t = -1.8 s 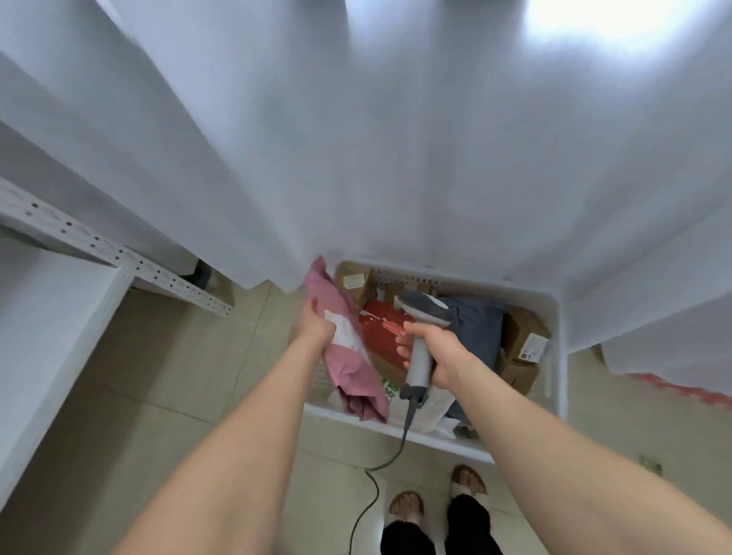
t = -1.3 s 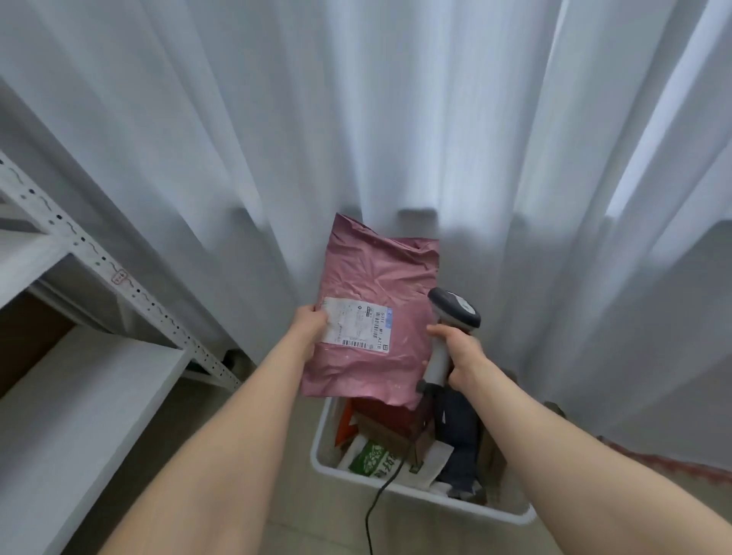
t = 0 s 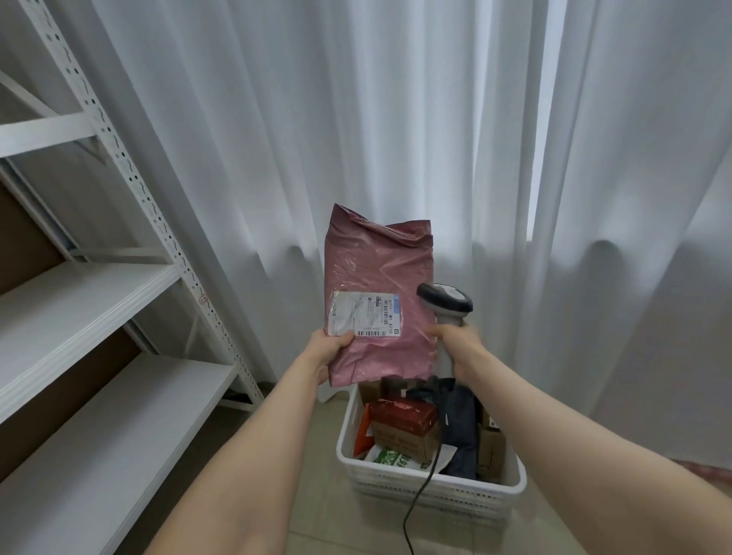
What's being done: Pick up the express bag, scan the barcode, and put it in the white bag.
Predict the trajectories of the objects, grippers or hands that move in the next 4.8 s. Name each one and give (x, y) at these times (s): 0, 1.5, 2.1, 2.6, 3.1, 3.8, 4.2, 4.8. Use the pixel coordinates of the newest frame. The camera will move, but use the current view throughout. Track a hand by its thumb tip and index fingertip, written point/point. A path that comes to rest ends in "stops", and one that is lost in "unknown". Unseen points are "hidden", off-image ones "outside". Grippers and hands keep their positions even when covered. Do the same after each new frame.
pink express bag: (379, 298) (360, 344) (329, 319) (325, 320) (323, 322) (312, 343) (248, 413) outside
barcode scanner: (446, 320) (420, 298) (404, 329) (398, 332) (394, 328) (382, 334) (323, 397) outside
left hand: (355, 337)/(351, 331) (329, 344)/(314, 340) (298, 334)/(284, 339) (294, 335)/(280, 339) (293, 337)/(278, 341) (274, 351)/(266, 359) (204, 418)/(207, 432) outside
right hand: (423, 335)/(432, 326) (405, 316)/(408, 310) (392, 344)/(391, 345) (387, 348)/(387, 348) (382, 342)/(382, 342) (364, 341)/(373, 339) (304, 408)/(311, 403) outside

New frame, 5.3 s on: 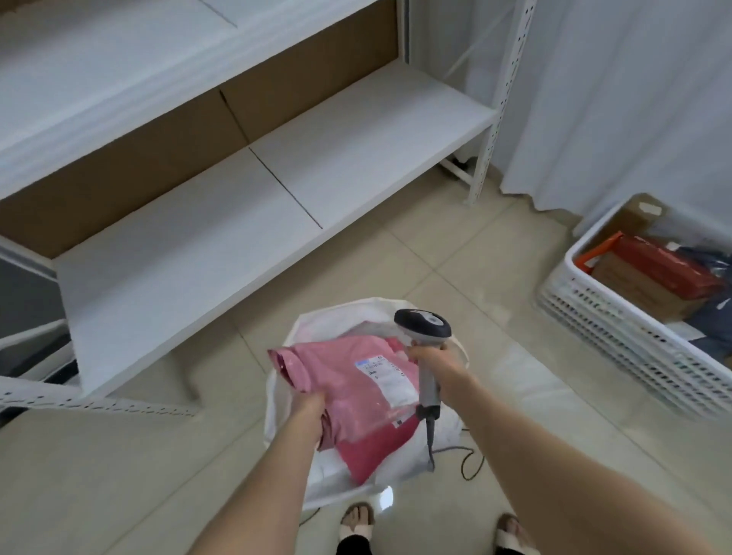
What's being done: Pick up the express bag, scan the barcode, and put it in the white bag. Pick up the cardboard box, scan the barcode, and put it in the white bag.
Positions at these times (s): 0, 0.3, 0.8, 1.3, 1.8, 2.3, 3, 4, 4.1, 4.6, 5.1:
pink express bag: (352, 383) (341, 371) stops
barcode scanner: (426, 349) (371, 367) (388, 385) (594, 392) outside outside outside (722, 224) (722, 219) (722, 230) outside
small brown cardboard box: (629, 220) (629, 220) (629, 220) (629, 220) (629, 220) (629, 220) (629, 220) (629, 220) (634, 215) (632, 227) (723, 171)
left hand: (328, 387)/(330, 391) (329, 389)/(325, 395) (338, 398)/(344, 389) (480, 338)/(483, 323) outside outside outside (665, 225)/(643, 205) (665, 218)/(643, 196) (668, 225)/(635, 206) outside/(723, 146)
right hand: (404, 355)/(408, 349) (360, 376)/(363, 370) (373, 387)/(376, 382) (561, 383)/(567, 384) outside outside outside (707, 218)/(705, 225) (706, 215)/(705, 223) (706, 226)/(705, 232) outside

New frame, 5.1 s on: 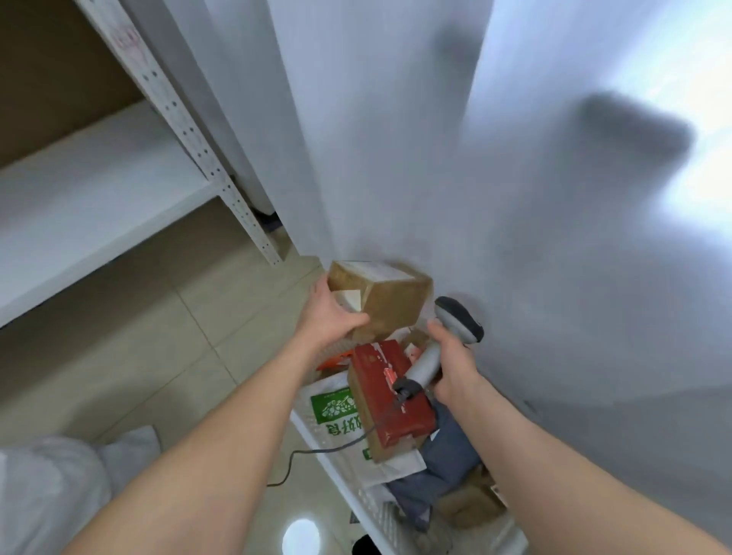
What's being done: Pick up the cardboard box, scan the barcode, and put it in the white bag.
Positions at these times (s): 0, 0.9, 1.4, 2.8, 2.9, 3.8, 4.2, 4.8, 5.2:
barcode scanner: (443, 342) (449, 284) (474, 205) hidden (331, 30) outside outside outside outside
small brown cardboard box: (380, 298) (330, 231) (276, 164) (150, 160) (114, 156) hidden hidden hidden outside
left hand: (378, 320)/(338, 281) (301, 254)/(291, 273) (238, 225)/(248, 191) (206, 202)/(233, 187) (191, 190)/(221, 189) unknown
right hand: (419, 321)/(421, 336) (363, 328)/(399, 285) (371, 196)/(375, 211) (180, 14)/(223, 57) (166, 23)/(221, 74) outside unknown

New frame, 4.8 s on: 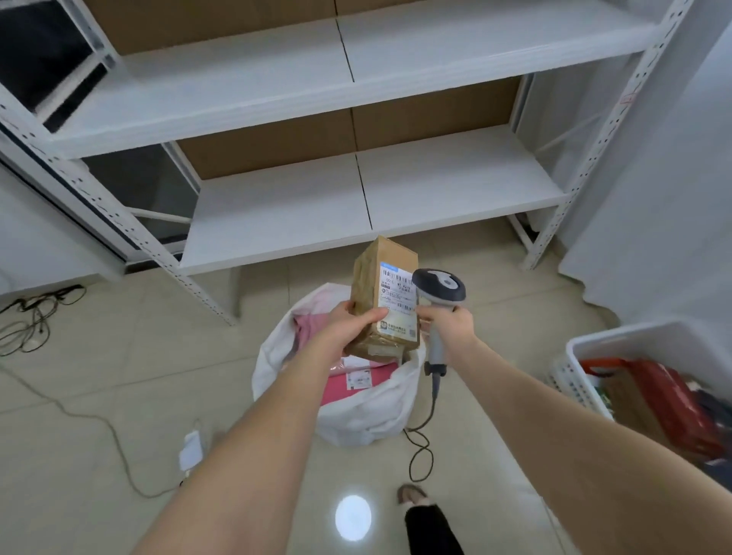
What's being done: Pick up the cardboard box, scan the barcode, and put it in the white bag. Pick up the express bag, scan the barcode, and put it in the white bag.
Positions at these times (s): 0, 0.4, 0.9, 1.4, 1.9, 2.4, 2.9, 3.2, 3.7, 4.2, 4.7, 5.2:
pink express bag: (313, 332) (313, 332) (313, 332) (313, 332) (313, 332) (353, 356) (351, 324) stops
barcode scanner: (437, 309) (415, 311) (403, 366) (399, 396) (402, 386) (397, 383) (381, 365) (390, 341) (412, 340) (402, 357) (398, 338) (430, 316)
small brown cardboard box: (384, 300) (346, 294) (359, 324) (370, 356) (381, 367) (361, 354) (361, 354) (361, 354) (361, 354) (361, 354) (361, 354) hidden
large white bag: (337, 372) (337, 372) (337, 372) (337, 372) (337, 372) (339, 363) (328, 354) (318, 322) (325, 315) (329, 327) (327, 338) (327, 338)
left hand: (388, 312)/(365, 306) (355, 310)/(345, 307) (356, 355)/(352, 328) (358, 387)/(371, 352) (374, 395)/(393, 382) (335, 339)/(347, 327) (284, 303)/(283, 310) (278, 259)/(280, 268) (277, 252)/(277, 253) (292, 285)/(306, 271) (314, 272)/(326, 264) (379, 248)/(397, 244)
right hand: (413, 316)/(419, 316) (400, 314)/(404, 315) (388, 363)/(393, 365) (387, 389)/(393, 391) (391, 377)/(391, 378) (383, 371)/(389, 376) (370, 359)/(372, 364) (380, 332)/(386, 336) (399, 333)/(412, 339) (389, 350)/(399, 357) (386, 330)/(393, 335) (414, 314)/(414, 311)

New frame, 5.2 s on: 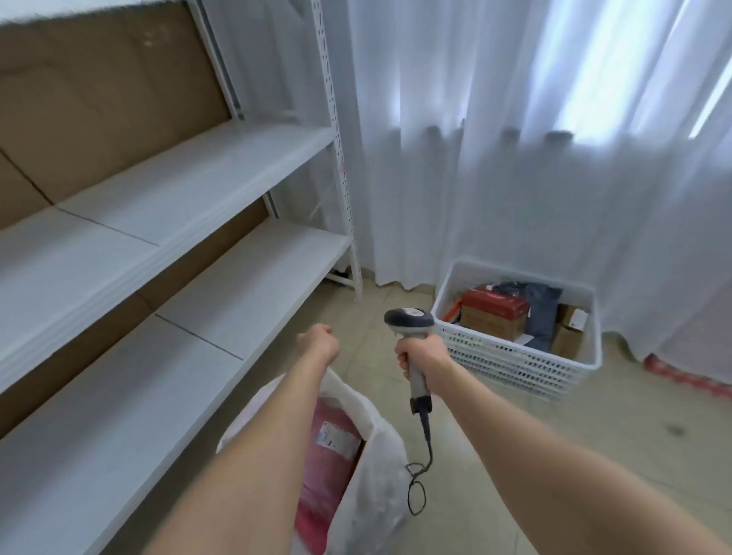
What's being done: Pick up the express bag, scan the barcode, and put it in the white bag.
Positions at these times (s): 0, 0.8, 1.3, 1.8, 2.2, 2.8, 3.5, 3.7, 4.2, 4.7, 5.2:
barcode scanner: (413, 346) (591, 280) (644, 256) (590, 255) (567, 281) (572, 283) (580, 251) (585, 248) (595, 228) (625, 169) (657, 135)
dark gray express bag: (538, 309) (538, 309) (538, 309) (538, 309) (538, 309) (543, 285) (569, 228) (559, 237) (548, 238) (592, 207) (612, 175)
left hand: (323, 342)/(328, 330) (516, 264)/(517, 258) (556, 250)/(557, 249) (536, 258)/(534, 258) (528, 281)/(521, 269) (527, 269)/(529, 272) (553, 213)/(558, 215) (549, 213)/(556, 213) (551, 199)/(547, 190) (573, 152)/(584, 142) (605, 106)/(576, 104)
right hand: (400, 356)/(402, 352) (570, 280)/(575, 283) (627, 253)/(630, 252) (578, 252)/(579, 254) (557, 280)/(558, 281) (561, 279)/(561, 282) (568, 249)/(573, 251) (571, 248)/(577, 247) (582, 224)/(585, 229) (606, 161)/(601, 170) (642, 143)/(629, 144)

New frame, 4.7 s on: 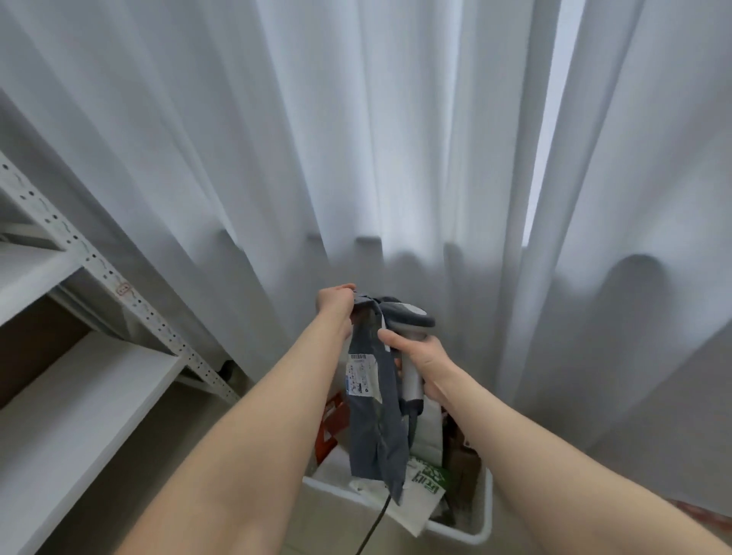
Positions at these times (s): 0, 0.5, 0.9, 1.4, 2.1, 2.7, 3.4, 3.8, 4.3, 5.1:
barcode scanner: (411, 341) (407, 330) (360, 323) (390, 340) (365, 344) (368, 344) (336, 381) (321, 389) (309, 383) outside
dark gray express bag: (375, 400) (348, 415) (320, 451) (307, 414) (262, 373) (319, 374) (287, 392) (279, 400) (263, 401) outside
left hand: (350, 300)/(357, 289) (315, 282)/(295, 260) (279, 358)/(326, 404) (266, 354)/(271, 359) (249, 306)/(251, 304) (303, 357)/(311, 340) (267, 368)/(274, 353) (260, 373)/(267, 356) (247, 375)/(255, 360) outside/(5, 546)
right hand: (375, 336)/(383, 338) (376, 354)/(372, 338) (334, 355)/(311, 364) (353, 351)/(362, 350) (333, 342)/(343, 337) (331, 347)/(342, 340) (310, 383)/(313, 381) (298, 387)/(299, 391) (282, 382)/(282, 386) outside

